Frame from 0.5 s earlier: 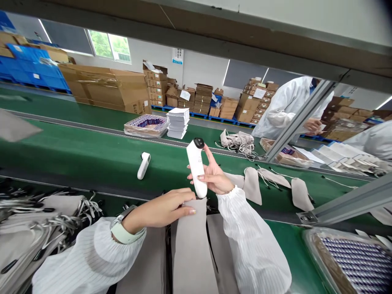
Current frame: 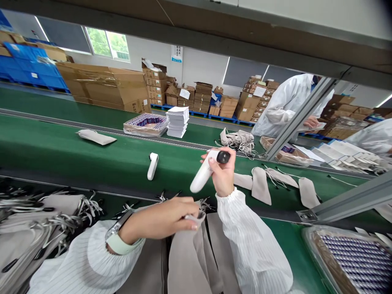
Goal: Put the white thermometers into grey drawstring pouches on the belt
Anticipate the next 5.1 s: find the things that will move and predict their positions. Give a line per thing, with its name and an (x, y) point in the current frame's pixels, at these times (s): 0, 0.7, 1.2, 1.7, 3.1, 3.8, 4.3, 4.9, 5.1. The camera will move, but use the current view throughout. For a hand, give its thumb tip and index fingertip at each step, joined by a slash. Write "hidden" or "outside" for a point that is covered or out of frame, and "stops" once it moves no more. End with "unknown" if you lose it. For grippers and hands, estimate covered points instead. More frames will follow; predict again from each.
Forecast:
grey drawstring pouch: (187, 257) (176, 263) (192, 244) (168, 229) (188, 227) (182, 211) (249, 179) (264, 187) (264, 187)
white thermometer: (153, 166) (153, 166) (153, 166) (153, 166) (153, 166) (153, 166) (153, 166) (233, 173) (232, 175)
left hand: (199, 224)/(193, 227) (194, 205)/(186, 214) (193, 187)/(194, 193) (183, 177)/(185, 181) (208, 218)/(202, 208) (183, 179)/(179, 196) (187, 243)/(197, 230) (199, 237)/(196, 235) (192, 250)/(198, 237)
right hand: (209, 160)/(218, 150) (205, 164)/(213, 157) (215, 159)/(205, 164) (196, 172)/(190, 181) (247, 164)/(237, 194) (184, 220)/(177, 199) (247, 173)/(257, 170) (233, 176)/(237, 166) (232, 168)/(236, 161)

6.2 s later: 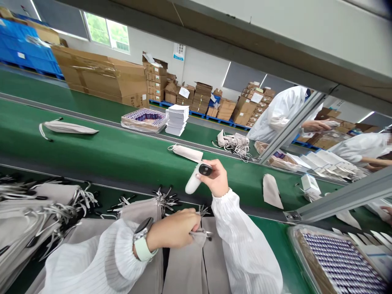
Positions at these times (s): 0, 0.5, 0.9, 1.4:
white thermometer: (197, 178) hidden (252, 178) (236, 175)
grey drawstring pouch: (186, 263) (194, 253) (194, 251) (187, 237)
left hand: (186, 236)/(193, 235) (203, 215)/(194, 217) (205, 214)/(195, 213) (202, 197)/(200, 201)
right hand: (197, 176)/(204, 165) (228, 161)/(231, 154) (225, 164)/(228, 153) (223, 171)/(221, 159)

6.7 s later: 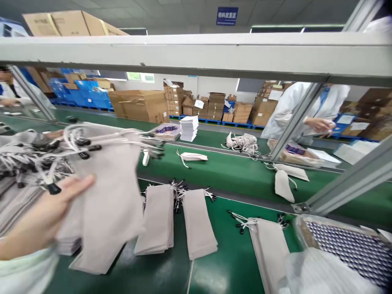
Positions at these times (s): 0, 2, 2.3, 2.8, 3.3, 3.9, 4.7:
bunch of grey drawstring pouches: (109, 196) (206, 221) (209, 225) (221, 234) (220, 231) (223, 230) (222, 227)
bunch of grey drawstring pouches: (156, 219) (156, 219) (156, 219) (156, 219) (157, 222) (169, 225) (189, 225)
white thermometer: (146, 158) (146, 158) (146, 158) (146, 158) (146, 158) (146, 158) (204, 160)
left hand: (97, 173)/(101, 176) (178, 223)/(182, 224) (186, 232)/(190, 224) (176, 223)/(183, 219) (157, 194)/(162, 190) (149, 195)/(156, 193) (221, 200)/(226, 195)

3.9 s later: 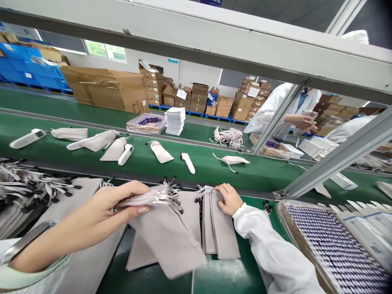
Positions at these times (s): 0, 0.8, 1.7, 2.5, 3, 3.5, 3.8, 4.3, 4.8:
bunch of grey drawstring pouches: (170, 233) (185, 226) stops
white thermometer: (189, 163) (197, 156) (236, 160) hidden hidden hidden hidden hidden hidden
grey drawstring pouch: hidden hidden (223, 221) (203, 208) (209, 190) (237, 168) (261, 171) stops
white thermometer: (126, 154) (126, 154) (126, 154) (126, 154) (126, 154) (126, 154) (126, 154) (187, 153) (205, 142)
grey drawstring pouch: hidden hidden hidden hidden hidden (221, 212) (221, 212) (213, 212) (213, 207)
left hand: (144, 204)/(151, 199) (215, 196)/(219, 190) (214, 193)/(214, 194) (207, 174)/(208, 176) (203, 167)/(208, 175) (209, 192)/(214, 190) (201, 192)/(210, 192) (201, 190)/(205, 191) (208, 185)/(208, 188)
right hand: (224, 200)/(215, 191) (197, 165)/(197, 155) (233, 162)/(234, 149) (211, 172)/(209, 185) (211, 186)/(202, 178) (240, 169)/(247, 163) (208, 169)/(208, 159) (197, 168)/(200, 163) (217, 153)/(222, 141)

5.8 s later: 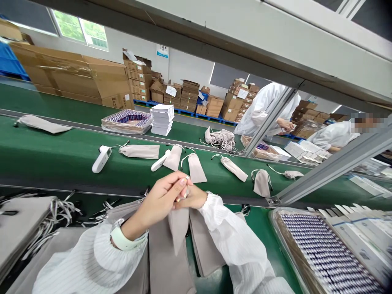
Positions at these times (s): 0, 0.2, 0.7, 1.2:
grey drawstring pouch: (179, 222) (207, 169) (222, 176) (222, 176)
left hand: (187, 179)/(191, 186) (199, 193)/(201, 197) (194, 201)/(197, 196) (194, 204)/(196, 205)
right hand: (180, 199)/(177, 181) (212, 161)/(220, 154) (197, 167)/(196, 157) unknown

